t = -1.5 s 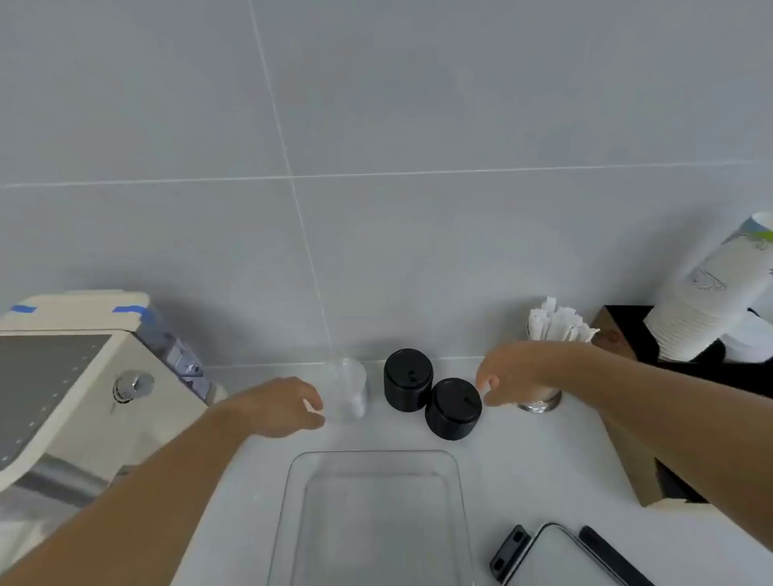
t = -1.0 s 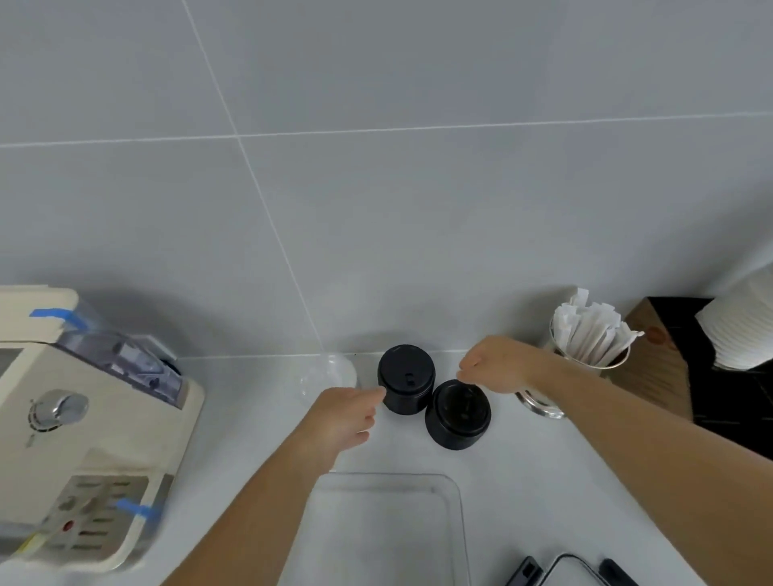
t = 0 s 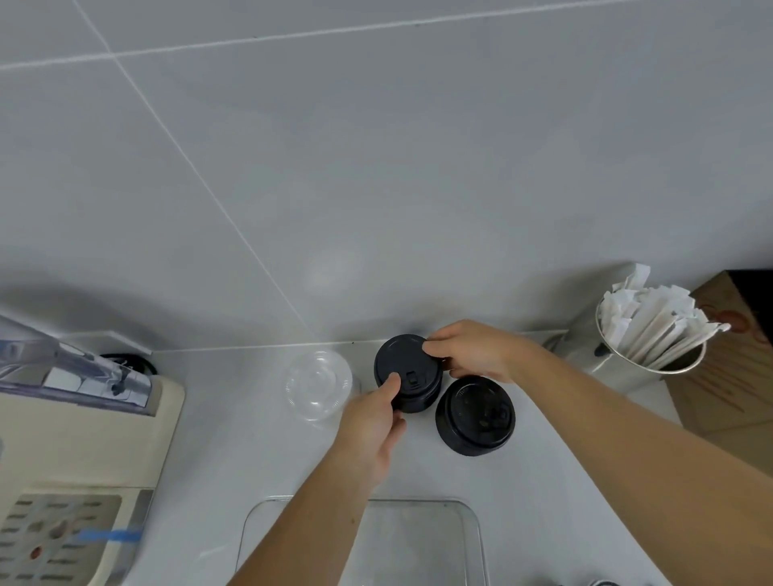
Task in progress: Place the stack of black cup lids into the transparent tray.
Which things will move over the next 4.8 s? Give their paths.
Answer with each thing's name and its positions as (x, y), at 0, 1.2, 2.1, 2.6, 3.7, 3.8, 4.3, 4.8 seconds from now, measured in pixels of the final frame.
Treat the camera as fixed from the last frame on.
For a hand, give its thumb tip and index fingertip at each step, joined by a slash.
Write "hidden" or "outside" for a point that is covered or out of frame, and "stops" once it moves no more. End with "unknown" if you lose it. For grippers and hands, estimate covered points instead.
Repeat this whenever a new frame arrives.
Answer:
stack of black cup lids: (408, 373) (411, 371) (384, 402) (313, 576) outside outside outside (403, 578)
left hand: (402, 379)/(403, 389) (407, 378)/(403, 390) (357, 429)/(365, 424) outside outside outside outside/(359, 581) outside/(372, 561)
right hand: (424, 348)/(420, 357) (428, 347)/(422, 351) (401, 392)/(403, 365) outside/(347, 550) outside outside outside outside

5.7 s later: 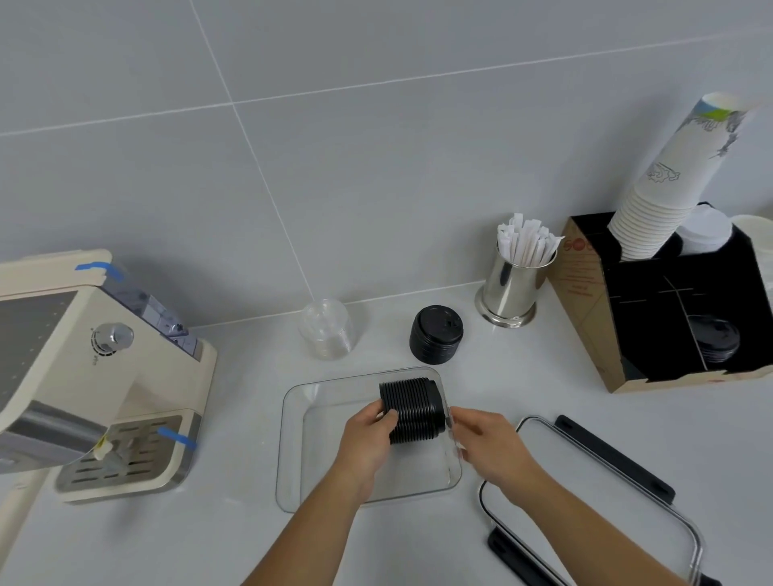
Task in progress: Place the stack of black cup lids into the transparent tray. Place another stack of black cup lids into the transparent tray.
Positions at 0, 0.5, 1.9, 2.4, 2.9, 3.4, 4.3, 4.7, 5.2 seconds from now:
stack of black cup lids: (436, 333) (436, 333) (436, 333) (436, 333) (435, 334) (432, 336) (433, 312) (425, 331) (410, 366)
left hand: (396, 414)/(407, 402) (396, 413)/(407, 402) (387, 335)/(390, 337) (420, 314)/(418, 319) (422, 324)/(430, 332) (418, 323)/(420, 325) (416, 313)/(412, 298) (410, 342)/(393, 309) (385, 389)/(372, 348)
right hand: (453, 425)/(439, 434) (449, 428)/(430, 426) (486, 341)/(478, 343) (464, 321)/(461, 322) (451, 327)/(446, 315) (447, 329)/(447, 320) (458, 305)/(458, 294) (450, 326)/(452, 306) (425, 376)/(424, 329)

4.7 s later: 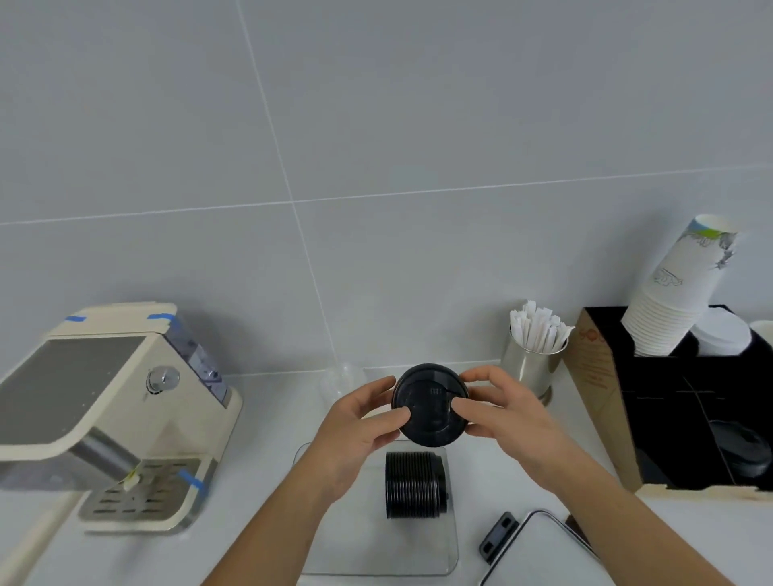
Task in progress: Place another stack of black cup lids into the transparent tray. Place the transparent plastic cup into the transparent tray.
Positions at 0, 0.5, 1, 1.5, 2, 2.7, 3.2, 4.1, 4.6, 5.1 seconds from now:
stack of black cup lids: (430, 405) (413, 437) (406, 485) (412, 521) (416, 525) (421, 530) (420, 531) (421, 530) (426, 526) (426, 526)
left hand: (413, 414)/(403, 381) (385, 457)/(379, 415) (378, 512)/(370, 454) (386, 511)/(387, 487) (395, 524)/(389, 502) (406, 519)/(404, 518) (409, 526)/(409, 520) (402, 512)/(401, 528) (307, 515)/(316, 516) (237, 511)/(252, 511)
right hand: (450, 404)/(454, 384) (421, 448)/(424, 403) (413, 518)/(413, 444) (423, 560)/(415, 477) (427, 567)/(424, 485) (428, 561)/(429, 492) (421, 546)/(437, 491) (453, 538)/(431, 506) (445, 513)/(438, 503) (400, 468)/(392, 464)

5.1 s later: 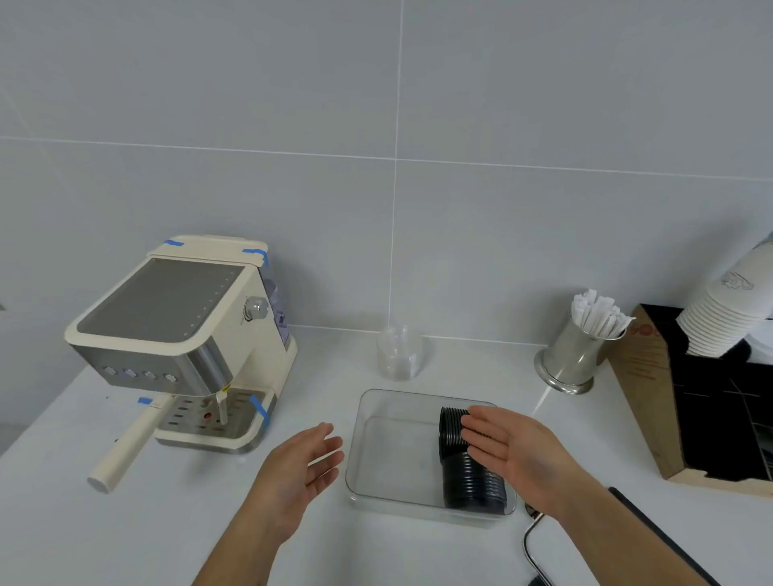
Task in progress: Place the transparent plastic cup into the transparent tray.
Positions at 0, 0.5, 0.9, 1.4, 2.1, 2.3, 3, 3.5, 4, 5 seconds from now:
transparent plastic cup: (401, 352) (401, 352) (401, 352) (401, 352) (401, 348) (401, 342) (402, 320) (405, 308) (406, 341) (397, 435)
left hand: (329, 430)/(337, 433) (315, 379)/(321, 385) (337, 357)/(343, 364) (376, 339)/(376, 343) (389, 342)/(388, 343) (391, 333)/(390, 335) (388, 315)/(384, 314) (389, 305)/(380, 299) (389, 351)/(371, 323) (397, 473)/(366, 424)
right hand: (481, 413)/(468, 411) (455, 359)/(443, 358) (444, 339)/(437, 340) (417, 336)/(424, 337) (408, 341)/(406, 340) (409, 336)/(408, 335) (413, 312)/(412, 308) (419, 298)/(421, 285) (420, 346)/(423, 299) (424, 455)/(402, 390)

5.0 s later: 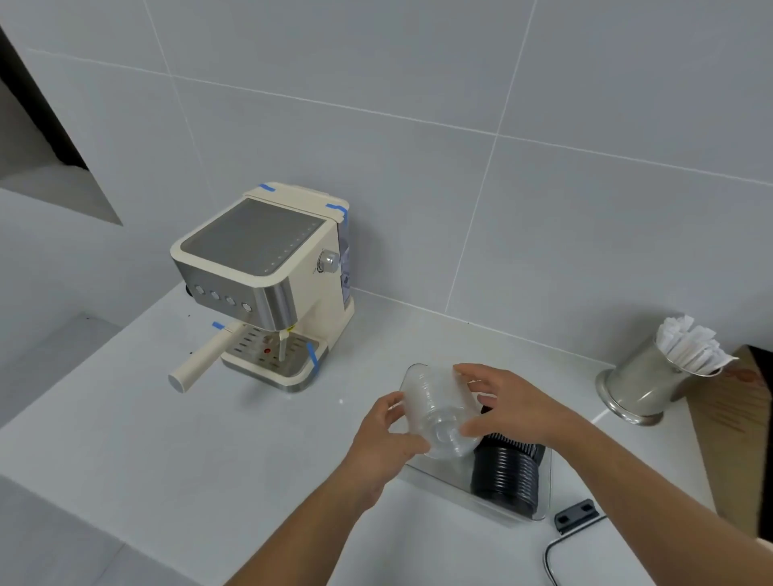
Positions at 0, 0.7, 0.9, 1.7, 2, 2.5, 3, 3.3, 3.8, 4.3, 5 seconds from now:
transparent plastic cup: (440, 412) (435, 414) (436, 419) (433, 418) (425, 416) (426, 412) stops
left hand: (433, 447)/(411, 394) (421, 419)/(417, 423) (419, 418)/(417, 418) (429, 412)/(425, 416) (409, 436)/(409, 434) (390, 439)/(404, 427) (389, 435)/(403, 418) (388, 439)/(386, 420) (483, 454)/(491, 450) (514, 468)/(509, 470) (499, 415)/(519, 431)
right hand: (464, 438)/(452, 371) (433, 396)/(430, 396) (430, 397)/(427, 396) (433, 403)/(428, 395) (429, 406)/(430, 396) (432, 430)/(431, 405) (430, 431)/(429, 401) (447, 434)/(453, 401) (494, 484)/(503, 437) (512, 478)/(515, 465) (528, 455)/(527, 434)

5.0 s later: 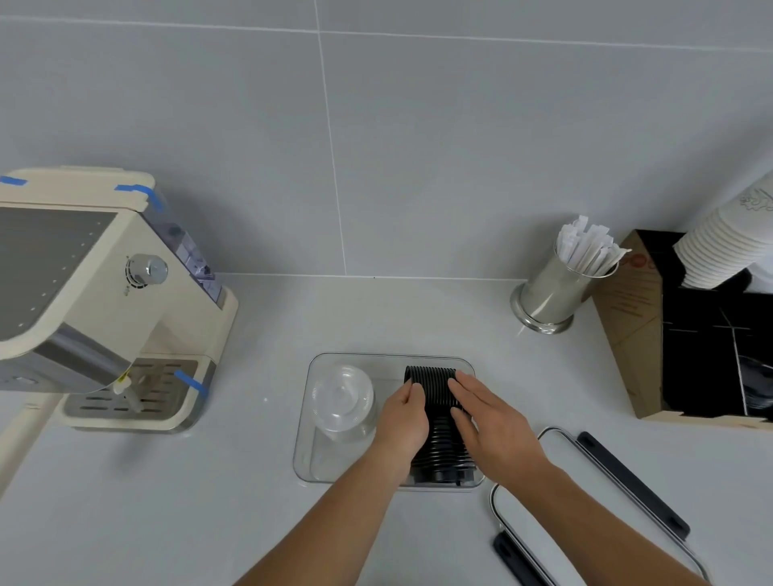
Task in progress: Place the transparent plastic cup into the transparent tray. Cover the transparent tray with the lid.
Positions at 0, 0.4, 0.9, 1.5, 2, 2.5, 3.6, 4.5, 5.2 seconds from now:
left hand: (418, 385)/(442, 395) (420, 393)/(441, 398) (373, 428)/(382, 414) (302, 432)/(317, 425) (301, 436)/(314, 421) (302, 434)/(313, 419) (290, 428)/(285, 417) (378, 478)/(394, 473) (506, 525)/(507, 526)
right hand: (456, 415)/(452, 390) (457, 413)/(451, 395) (414, 406)/(413, 376) (354, 425)/(349, 418) (355, 418)/(347, 400) (347, 391)/(347, 389) (362, 379)/(366, 384) (546, 423)/(509, 419) (730, 478)/(701, 477)

